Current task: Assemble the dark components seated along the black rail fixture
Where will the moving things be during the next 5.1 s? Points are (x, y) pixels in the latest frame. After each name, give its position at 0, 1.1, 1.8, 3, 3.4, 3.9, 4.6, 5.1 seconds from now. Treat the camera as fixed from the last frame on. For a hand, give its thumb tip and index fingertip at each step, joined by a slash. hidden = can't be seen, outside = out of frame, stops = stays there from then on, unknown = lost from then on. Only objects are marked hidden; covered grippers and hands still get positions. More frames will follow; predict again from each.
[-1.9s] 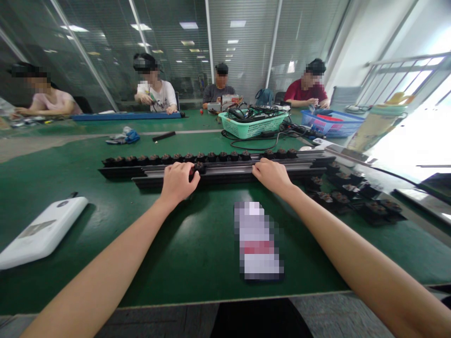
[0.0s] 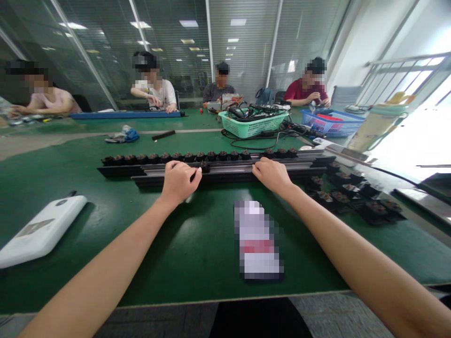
left hand: (201, 171)/(197, 180) (202, 173)/(199, 177) (207, 176)/(200, 176) (207, 175)/(203, 176) (207, 175)/(203, 176) (207, 176)/(203, 175) stops

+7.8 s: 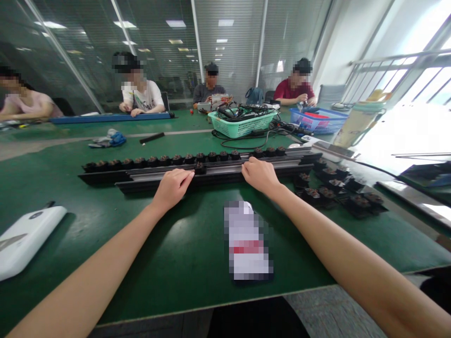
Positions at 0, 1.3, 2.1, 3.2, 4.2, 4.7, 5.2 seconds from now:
left hand: (193, 176)/(195, 179) (198, 180)/(197, 175) (197, 180)/(198, 175) (197, 178)/(200, 175) (200, 181)/(201, 174) stops

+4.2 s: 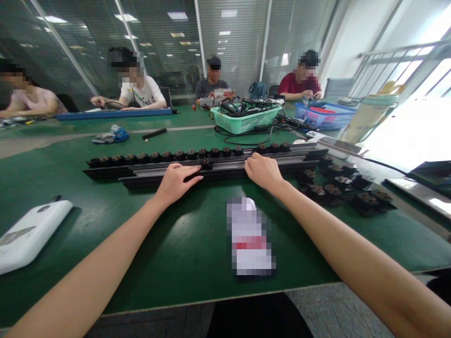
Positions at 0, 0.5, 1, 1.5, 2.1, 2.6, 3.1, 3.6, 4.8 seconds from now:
left hand: (202, 177)/(203, 169) (204, 178)/(204, 170) (205, 179)/(206, 169) (207, 180)/(207, 169) (209, 183)/(207, 168) (210, 184)/(208, 168) (210, 185)/(208, 168) (209, 183)/(209, 168) (208, 181)/(209, 168)
right hand: (247, 161)/(250, 166) (247, 161)/(250, 166) (246, 162)/(249, 167) (245, 161)/(247, 166) (234, 176)/(218, 166) stops

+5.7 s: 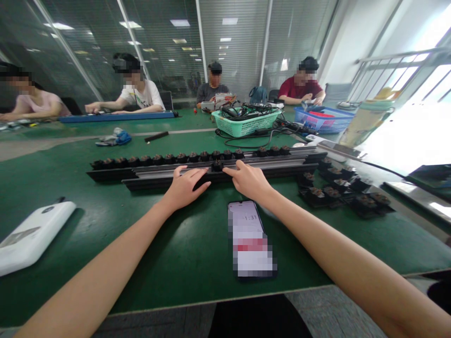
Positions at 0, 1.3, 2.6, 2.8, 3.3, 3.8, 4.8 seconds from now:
left hand: (209, 183)/(210, 171) (209, 183)/(211, 170) (209, 183)/(209, 171) (209, 183)/(210, 171) (209, 183)/(210, 171) (208, 182)/(210, 171) (213, 165)/(210, 176)

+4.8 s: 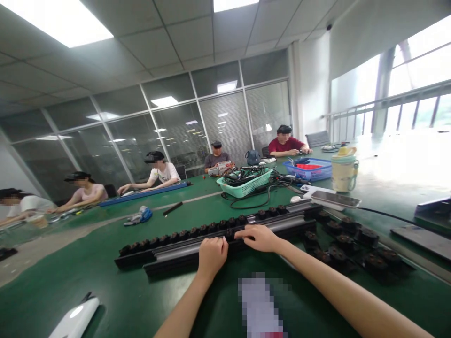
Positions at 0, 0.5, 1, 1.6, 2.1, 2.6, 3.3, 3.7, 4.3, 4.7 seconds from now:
left hand: (225, 238)/(224, 249) (230, 247)/(228, 250) (234, 251)/(231, 249) (234, 249)/(230, 242) (235, 248)/(230, 244) stops

